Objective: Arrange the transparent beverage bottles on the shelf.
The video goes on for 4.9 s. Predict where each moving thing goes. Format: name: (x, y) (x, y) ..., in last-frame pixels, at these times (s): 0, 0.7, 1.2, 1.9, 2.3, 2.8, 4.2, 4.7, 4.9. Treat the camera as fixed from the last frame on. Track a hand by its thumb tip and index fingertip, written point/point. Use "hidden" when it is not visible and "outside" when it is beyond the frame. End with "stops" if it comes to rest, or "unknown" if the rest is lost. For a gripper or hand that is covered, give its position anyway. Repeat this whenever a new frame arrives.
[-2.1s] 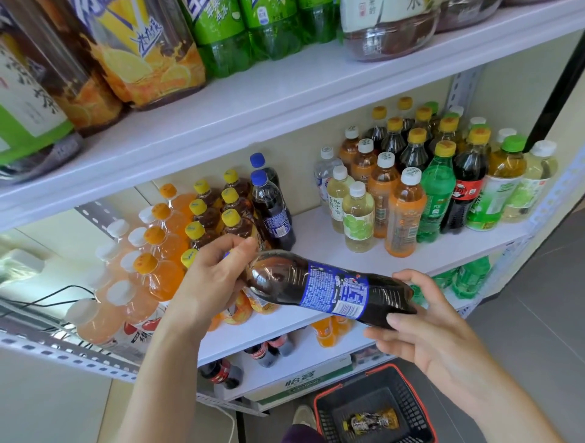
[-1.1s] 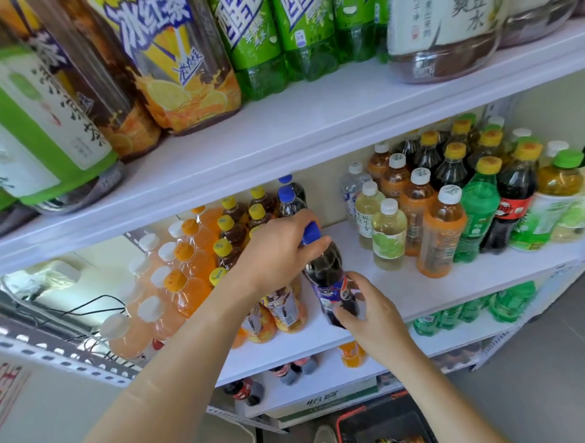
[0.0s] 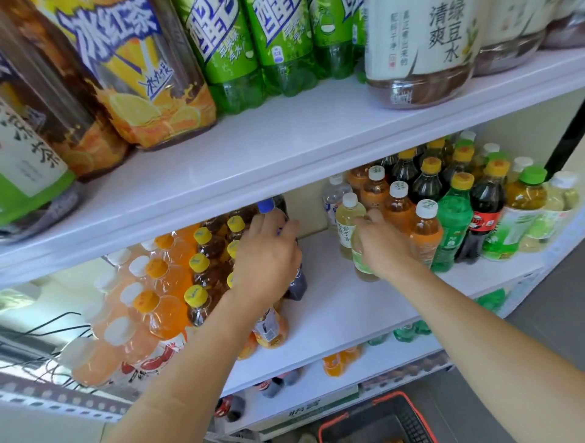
Pepsi bottle with blue cap: (295, 277) (280, 252) stops
pale green grape drink bottle: (364, 256) (397, 333) (344, 331) (333, 323) (418, 295) (419, 297) (373, 294) (373, 302) (371, 303)
left hand: (286, 245)/(287, 229) (422, 338)/(412, 313) (348, 328)/(335, 290) (308, 280)/(342, 273) (396, 256)/(382, 256) (395, 251)/(405, 246) (324, 240)/(339, 250) (323, 240)/(316, 268) (325, 255)/(327, 265)
right hand: (371, 248)/(356, 220) (433, 287)/(403, 256) (326, 380)/(353, 329) (379, 375)/(356, 337) (445, 381)/(458, 293) (504, 321)/(420, 325) (434, 324)/(398, 302) (414, 348)/(406, 296) (396, 362)/(400, 299)

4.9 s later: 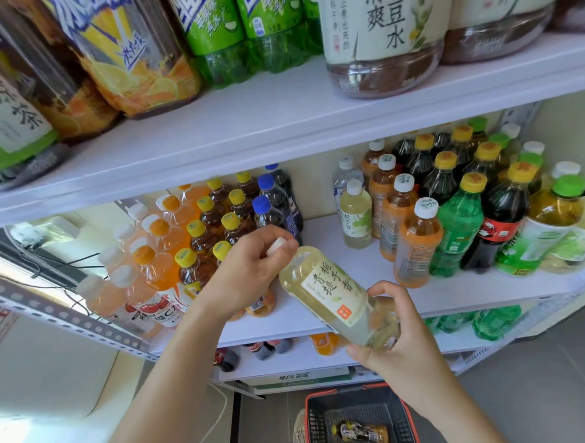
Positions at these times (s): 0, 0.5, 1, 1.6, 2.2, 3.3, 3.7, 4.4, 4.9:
pale green grape drink bottle: (334, 294) (307, 256) (321, 214) (320, 203) (311, 195) stops
pale green grape drink bottle: (356, 215) (356, 215) (346, 231) (369, 304) (345, 319) (340, 342) (352, 337) (345, 338) (345, 338)
left hand: (295, 240)/(297, 250) (309, 241)/(304, 225) (319, 196)/(312, 190) (310, 205)/(313, 175) (348, 295)/(359, 278) (321, 290)/(338, 269) (339, 274)/(333, 251) (313, 266)/(338, 256) (324, 265)/(318, 259)
right hand: (346, 354)/(364, 296) (346, 241)/(347, 202) (354, 241)/(350, 223) (374, 287)/(370, 264) (357, 284)/(358, 231) (392, 355)/(338, 363) (374, 400)/(392, 336) (416, 373)/(365, 333) (365, 389)/(383, 329)

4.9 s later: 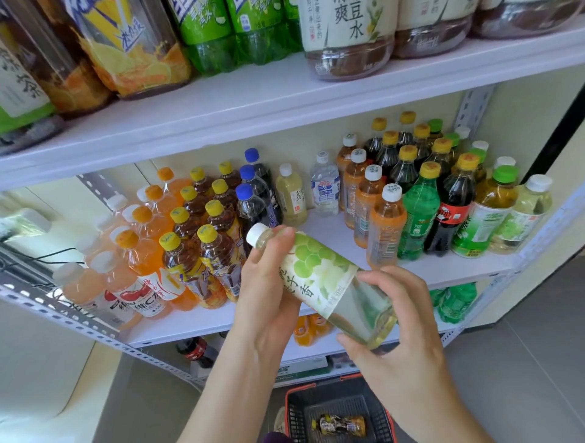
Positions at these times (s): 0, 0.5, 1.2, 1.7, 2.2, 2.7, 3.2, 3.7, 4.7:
pale green grape drink bottle: (322, 283) (315, 281) (307, 288) (317, 282) (301, 233) (293, 224) (287, 205) stops
clear water bottle with blue label: (325, 184) (325, 184) (325, 184) (325, 184) (325, 184) (325, 184) (331, 189) (345, 249) (366, 266)
left hand: (303, 229)/(298, 230) (290, 228)/(294, 214) (257, 224)/(274, 246) (297, 225)/(289, 230) (302, 215)/(300, 199) (272, 195)/(279, 187) (327, 178)/(327, 160) (302, 183)/(298, 200) (286, 234)/(299, 214)
right hand: (340, 337)/(354, 277) (368, 296)/(328, 290) (321, 342)/(336, 271) (314, 315)/(329, 260) (333, 275)/(345, 242) (372, 225)/(382, 187) (376, 228)/(389, 187) (386, 241)/(367, 242) (399, 313)/(410, 251)

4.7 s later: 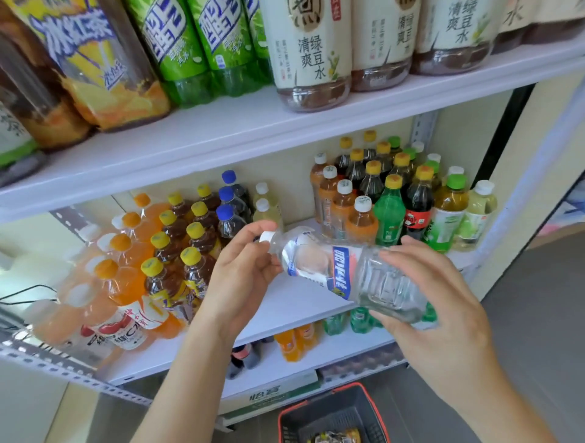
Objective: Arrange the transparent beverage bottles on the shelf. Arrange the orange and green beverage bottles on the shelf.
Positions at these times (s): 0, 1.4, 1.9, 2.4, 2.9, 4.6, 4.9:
clear water bottle with blue label: (346, 272) (339, 442) outside stops
orange tea bottle with white cap: (362, 224) (362, 224) (362, 224) (362, 224) (362, 224) (314, 297) (316, 288)
left hand: (270, 249)/(282, 230) outside outside (323, 383)/(330, 381) (321, 263)/(333, 249) (269, 216)/(282, 230) (264, 216)/(270, 218)
right hand: (379, 312)/(382, 255) outside outside (386, 423)/(382, 407) (376, 279)/(387, 250) (389, 336)/(366, 283) (380, 275)/(325, 320)

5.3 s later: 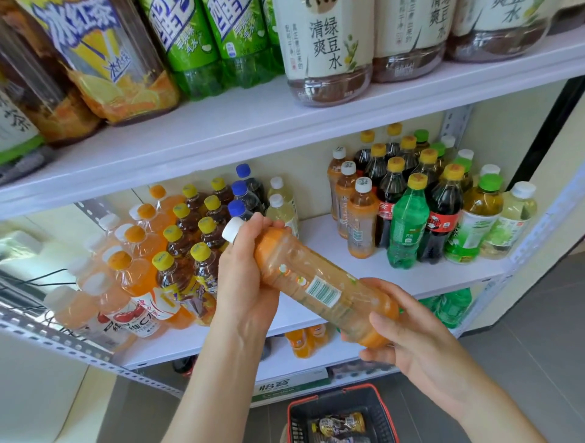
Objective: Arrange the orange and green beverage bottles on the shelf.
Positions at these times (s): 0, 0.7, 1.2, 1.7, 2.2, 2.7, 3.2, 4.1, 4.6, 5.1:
orange tea bottle with white cap: (315, 285) (322, 277) (317, 271) (323, 274) (312, 207) (311, 199) (309, 188) stops
orange tea bottle with white cap: (362, 218) (362, 218) (362, 218) (362, 218) (362, 218) (355, 232) (343, 260) (358, 296) (342, 288) (338, 277)
left hand: (272, 214)/(276, 223) (286, 214)/(283, 203) (285, 225)/(279, 203) (302, 233)/(293, 232) (312, 188)/(304, 178) (308, 171)/(306, 169) (341, 223)/(351, 233) (340, 225)/(348, 211) (321, 223)/(324, 218) (322, 219)/(316, 214)
right hand: (371, 311)/(352, 289) (376, 286)/(334, 317) (355, 293)/(341, 282) (328, 304)/(339, 278) (353, 213)/(360, 179) (351, 205)/(355, 186) (358, 212)/(352, 181) (407, 327)/(372, 309) (399, 330)/(386, 299) (392, 323)/(378, 290)

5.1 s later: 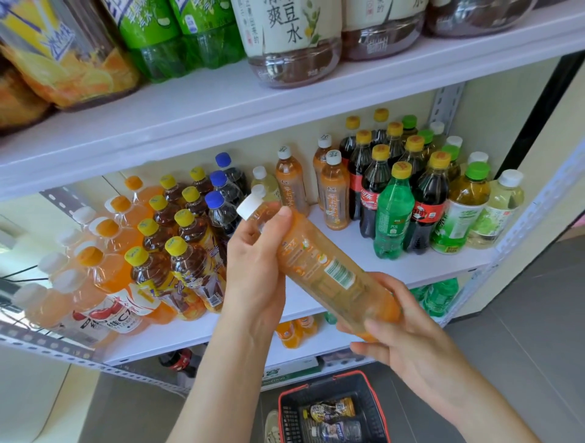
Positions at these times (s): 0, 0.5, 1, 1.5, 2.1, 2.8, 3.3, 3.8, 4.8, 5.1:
orange tea bottle with white cap: (323, 269) (318, 275) (313, 262) (305, 270) (308, 275) (320, 272) (301, 207) (301, 204) (295, 179) (295, 179)
orange tea bottle with white cap: (335, 190) (335, 190) (335, 190) (335, 190) (335, 190) (335, 190) (335, 190) (335, 190) (319, 245) (322, 282)
left hand: (295, 213)/(290, 206) (278, 214)/(282, 205) (297, 213)/(278, 203) (290, 227)/(287, 208) (302, 233)/(289, 227) (284, 208)/(286, 223) (299, 188)/(282, 187) (291, 171)/(286, 153) (277, 165)/(279, 182) (271, 173)/(281, 189)
right hand: (366, 322)/(356, 285) (380, 286)/(330, 337) (327, 329)/(361, 281) (342, 315)/(325, 294) (327, 330)/(340, 284) (334, 316)/(343, 282) (357, 283)/(356, 255) (389, 218)/(401, 175) (337, 284)/(347, 244) (364, 309)/(334, 297)

